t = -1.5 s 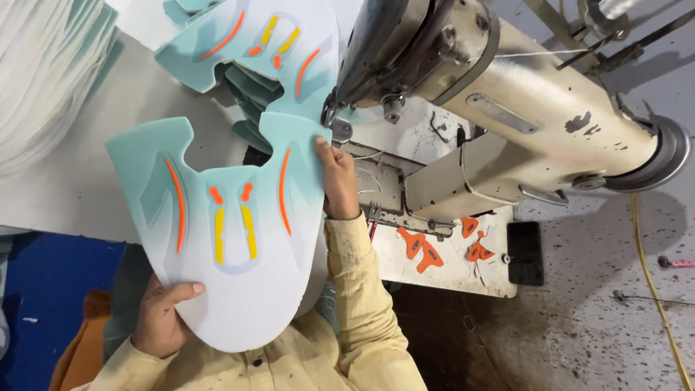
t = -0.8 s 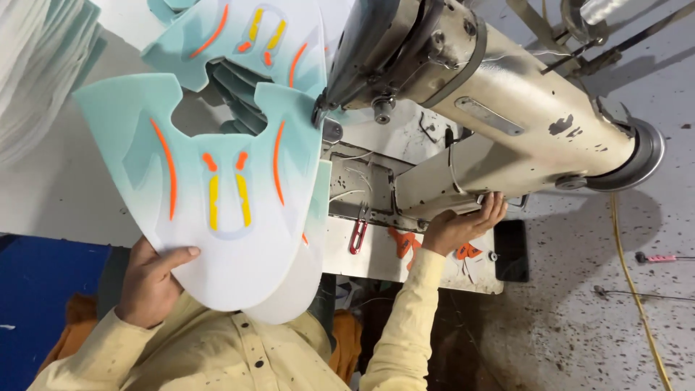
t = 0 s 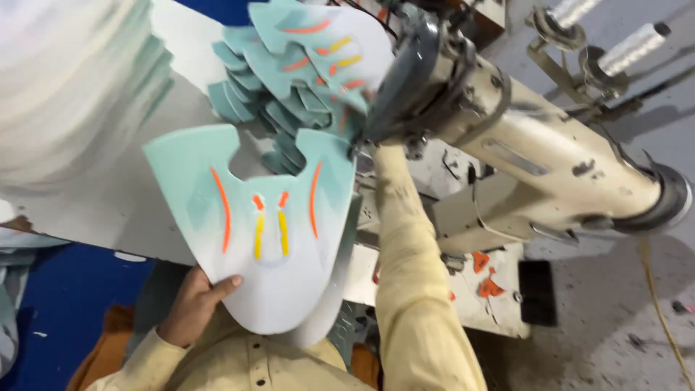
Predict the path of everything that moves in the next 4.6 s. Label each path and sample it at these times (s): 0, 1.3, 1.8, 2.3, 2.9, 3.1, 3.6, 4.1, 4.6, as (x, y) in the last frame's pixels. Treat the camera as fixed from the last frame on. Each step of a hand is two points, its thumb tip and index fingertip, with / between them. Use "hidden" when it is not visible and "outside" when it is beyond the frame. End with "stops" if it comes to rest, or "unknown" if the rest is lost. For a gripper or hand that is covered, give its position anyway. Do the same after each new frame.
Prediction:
teal and white shoe upper: (270, 228) (263, 227) (264, 230) (259, 201) (284, 144) (289, 129) (294, 96) (257, 118) (266, 161)
stack of teal and white shoe uppers: (306, 78) outside hidden hidden hidden hidden hidden hidden hidden
left hand: (237, 279)/(240, 258) (232, 276)/(235, 254) (229, 262)/(232, 245) (225, 220)/(228, 203) (252, 160)/(249, 143) (259, 144)/(256, 130) (266, 112)/(261, 101) (256, 164)/(244, 141) (197, 212)/(220, 196)
right hand: (368, 96)/(367, 94) (363, 117)/(355, 115) (357, 222)/(339, 213) (335, 190)/(320, 193) (337, 186)/(322, 180) (339, 180)/(323, 177) (338, 164)/(319, 172) (332, 171)/(317, 174) (335, 173)/(322, 170)

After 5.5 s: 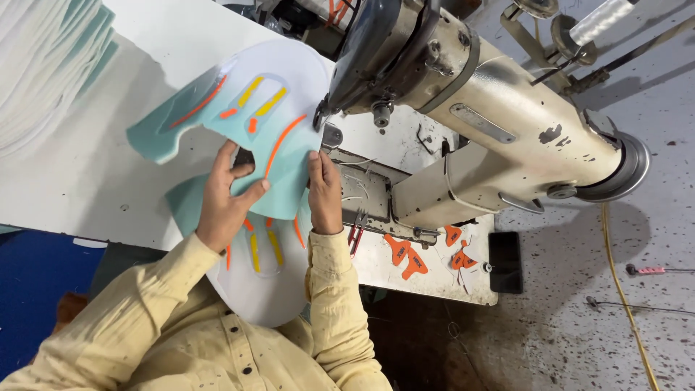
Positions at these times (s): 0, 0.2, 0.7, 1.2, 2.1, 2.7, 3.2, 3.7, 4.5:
teal and white shoe upper: (256, 102) (261, 91) (263, 63) (278, 47) (274, 90) stops
teal and white shoe upper: (264, 248) (264, 248) (264, 248) (264, 248) (236, 214) (223, 214) (221, 200) (229, 203) (223, 192)
left hand: (267, 184)/(243, 133) (272, 167)/(248, 119) (290, 122)/(264, 78) (297, 101)/(275, 57) (195, 273)/(207, 247) (194, 281)/(196, 255) (206, 253)/(209, 229) (208, 257)/(212, 239) (190, 241)/(194, 219)
right hand: (313, 152)/(299, 160) (313, 152)/(301, 161) (316, 151)/(302, 161) (468, 217)/(497, 197) (319, 180)/(324, 154) (310, 144)/(294, 147) (479, 208)/(507, 194) (398, 154)/(409, 130) (308, 198)/(292, 197)

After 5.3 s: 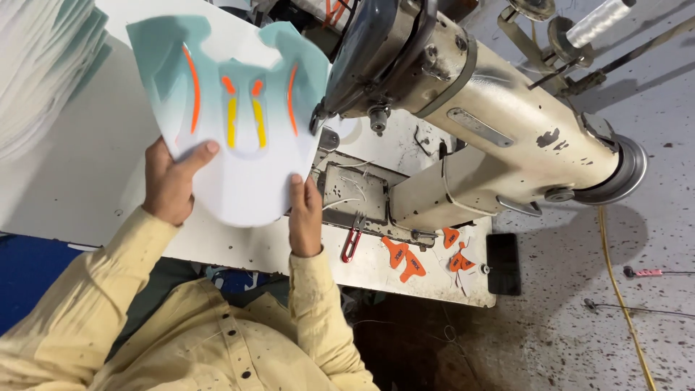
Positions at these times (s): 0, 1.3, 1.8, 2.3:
teal and white shoe upper: (245, 119) (210, 112) (233, 157) (247, 125)
left hand: (214, 148)/(208, 123) (209, 183)/(212, 163) (228, 246)/(216, 190) (260, 203)/(235, 156)
right hand: (298, 176)/(284, 172) (281, 165)/(269, 164) (309, 160)/(299, 164) (309, 159)/(295, 166)

